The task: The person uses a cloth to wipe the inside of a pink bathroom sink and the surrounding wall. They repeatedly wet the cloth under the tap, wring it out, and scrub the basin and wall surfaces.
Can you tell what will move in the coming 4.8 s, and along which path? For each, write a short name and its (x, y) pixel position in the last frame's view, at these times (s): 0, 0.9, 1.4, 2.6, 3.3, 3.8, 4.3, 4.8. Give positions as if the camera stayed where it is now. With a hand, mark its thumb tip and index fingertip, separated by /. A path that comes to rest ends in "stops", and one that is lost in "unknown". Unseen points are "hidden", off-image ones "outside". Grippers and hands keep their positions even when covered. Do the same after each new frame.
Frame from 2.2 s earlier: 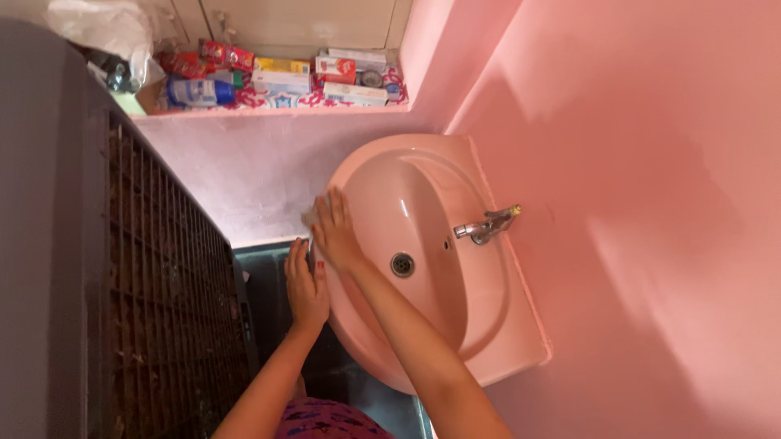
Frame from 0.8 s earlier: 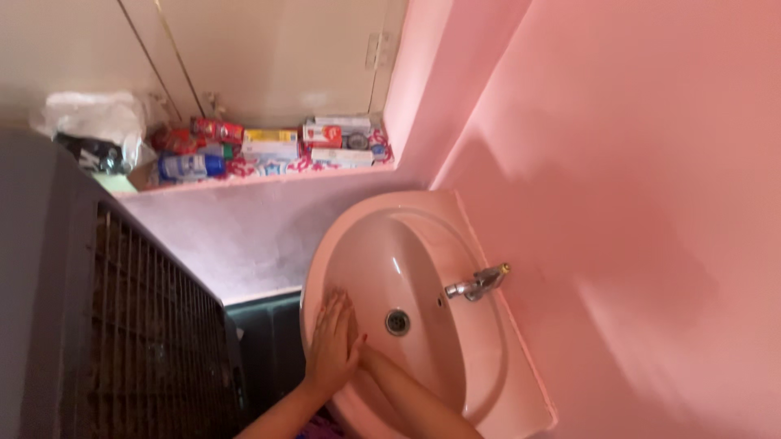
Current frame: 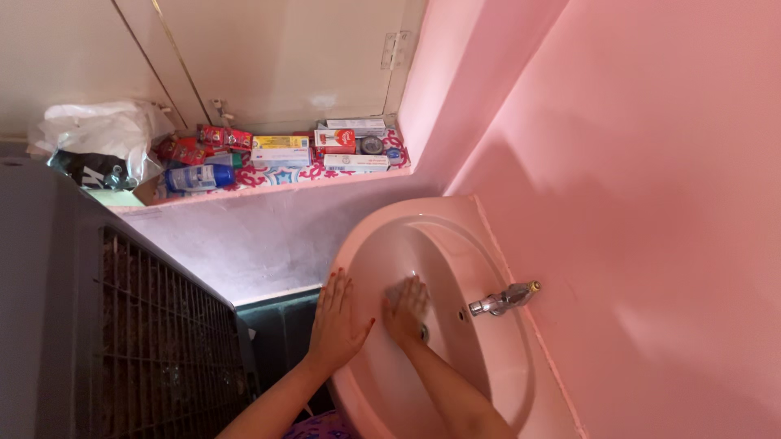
small grey cloth: (400, 293) (390, 255) (350, 299) (479, 251) (339, 243) (445, 204) (421, 213) (463, 283)
left hand: (371, 318)/(349, 278) (365, 313)/(334, 277) (357, 312)/(336, 277) (363, 306)/(337, 274) (363, 304)/(321, 272) (366, 306)/(330, 273) (363, 303)/(331, 271) (359, 300)/(329, 269)
right hand: (385, 298)/(411, 276) (375, 260)/(403, 236) (356, 313)/(341, 295) (472, 252)/(497, 245) (325, 255)/(327, 258) (443, 193)/(451, 193) (411, 224)/(432, 201) (447, 299)/(476, 279)

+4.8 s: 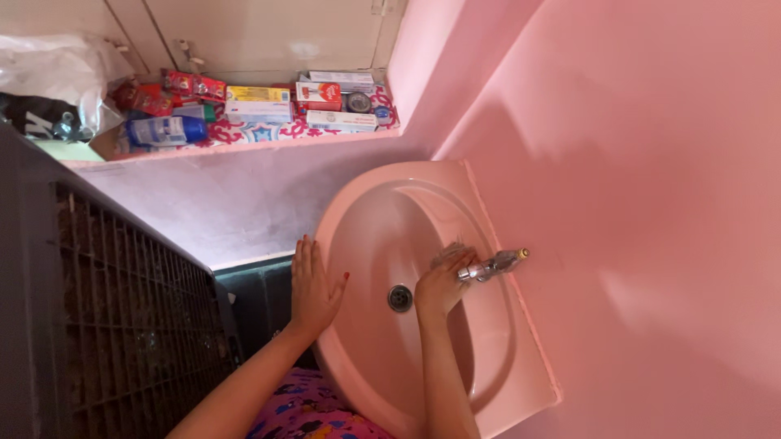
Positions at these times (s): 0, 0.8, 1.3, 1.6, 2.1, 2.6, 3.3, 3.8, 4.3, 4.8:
small grey cloth: (451, 256) (399, 177) (445, 167) (339, 198) (377, 179) (324, 219) (311, 292) (400, 431) (420, 433) (492, 367)
left hand: (345, 274)/(315, 242) (348, 273)/(319, 242) (351, 273)/(323, 241) (351, 275)/(316, 241) (346, 275)/(315, 243) (329, 308)/(298, 286) (303, 340)/(281, 318) (314, 343)/(294, 320) (393, 381)/(388, 352) (409, 386)/(394, 350)
right hand: (435, 272)/(464, 252) (384, 180)/(406, 157) (429, 159)/(442, 154) (341, 192)/(338, 200) (364, 176)/(365, 180) (315, 228)/(316, 226) (303, 298)/(307, 262) outside/(396, 416) (372, 419)/(385, 394) (481, 380)/(498, 352)

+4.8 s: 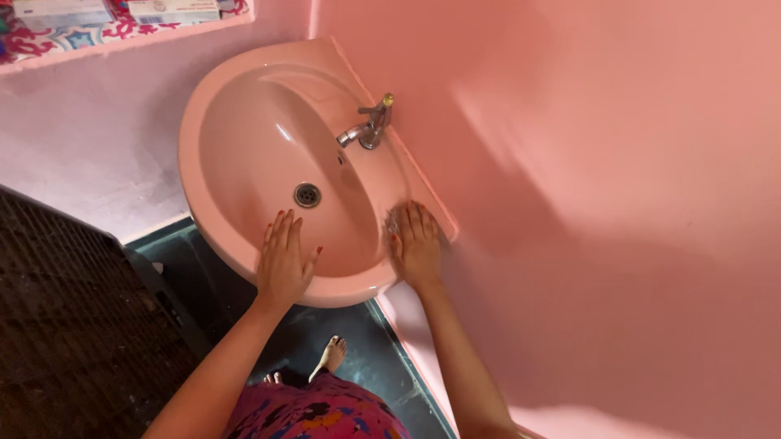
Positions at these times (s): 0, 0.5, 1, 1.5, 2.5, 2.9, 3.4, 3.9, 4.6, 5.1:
small grey cloth: (402, 223) (381, 183) (326, 110) (336, 103) (253, 76) (356, 76) (324, 44) (348, 82) (345, 107) (297, 83)
left hand: (316, 247)/(295, 219) (318, 242)/(292, 212) (321, 238)/(295, 208) (247, 120)/(228, 86) (240, 102)/(226, 71) (238, 105)/(224, 73) (236, 104)/(224, 73) stops
right hand: (393, 237)/(404, 208) (373, 209)/(390, 179) (328, 128)/(334, 102) (334, 120)/(348, 99) (279, 91)/(287, 66) (343, 90)/(358, 72) (306, 51)/(314, 40) (316, 84)/(351, 71) (332, 129)/(348, 105) (297, 100)/(291, 77)

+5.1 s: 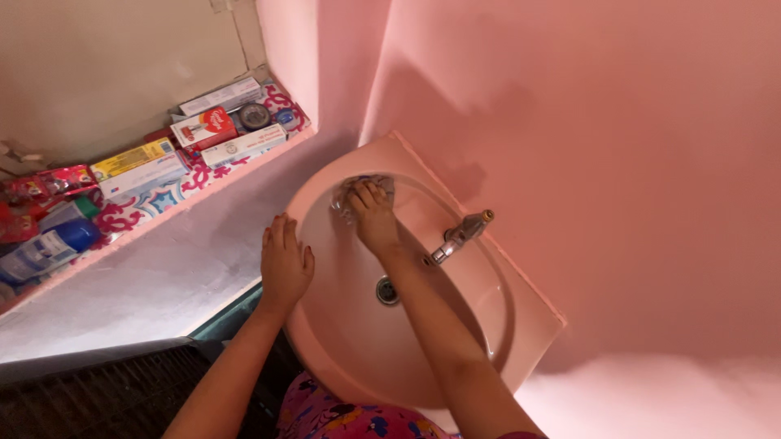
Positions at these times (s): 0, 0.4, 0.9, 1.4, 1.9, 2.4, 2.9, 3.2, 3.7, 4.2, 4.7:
small grey cloth: (360, 195) (447, 267) (474, 263) (506, 317) (476, 266) (567, 367) (517, 418) (525, 337) (437, 329) (453, 202) (430, 219)
left hand: (306, 247)/(293, 220) (306, 247)/(292, 217) (414, 268)/(421, 233) (410, 279)/(414, 239) (411, 299)/(406, 261) (461, 399)/(446, 370) (460, 436)/(448, 413) (462, 428)/(451, 405) (452, 331)/(446, 314) (444, 191)/(435, 185) (452, 240)/(444, 241)
right hand: (362, 212)/(353, 192) (434, 293)/(440, 261) (445, 285)/(469, 248) (523, 331)/(513, 328) (480, 275)/(476, 255) (557, 391)/(564, 357) outside/(499, 434) (520, 360)/(523, 328) (476, 353)/(468, 326) (500, 301)/(496, 294) (499, 297)/(494, 290)

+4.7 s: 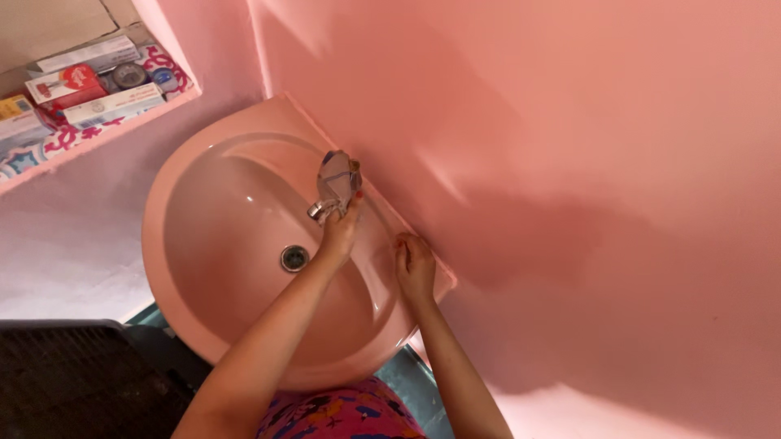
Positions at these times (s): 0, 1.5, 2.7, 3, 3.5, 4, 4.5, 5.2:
small grey cloth: (338, 178) (387, 186) (355, 157) (352, 160) (390, 214) (332, 226) (331, 203) (317, 238)
left hand: (360, 196)/(356, 201) (379, 185)/(382, 170) (366, 150)/(359, 152) (348, 150)/(341, 153) (389, 219)/(392, 200) (333, 239)/(340, 220) (348, 211)/(336, 191) (305, 210)/(322, 216)

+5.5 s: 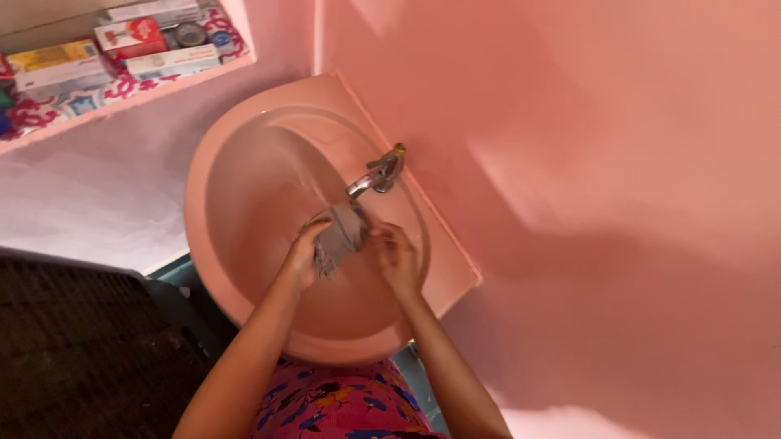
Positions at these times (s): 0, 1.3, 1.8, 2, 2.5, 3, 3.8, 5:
small grey cloth: (339, 234) (268, 163) (333, 232) (292, 204) (273, 131) (259, 157) (238, 199) (278, 164)
left hand: (325, 221)/(334, 216) (237, 230)/(219, 203) (231, 227)/(201, 201) (228, 226)/(200, 203) (231, 227)/(204, 205) (232, 230)/(212, 211) (227, 228)/(193, 204) (231, 227)/(200, 205)
right hand: (378, 239)/(379, 225) (262, 158)/(271, 153) (329, 242)/(328, 232) (288, 215)/(276, 197) (280, 156)/(266, 145) (382, 297)/(381, 291) (240, 190)/(237, 178) (283, 186)/(271, 165)

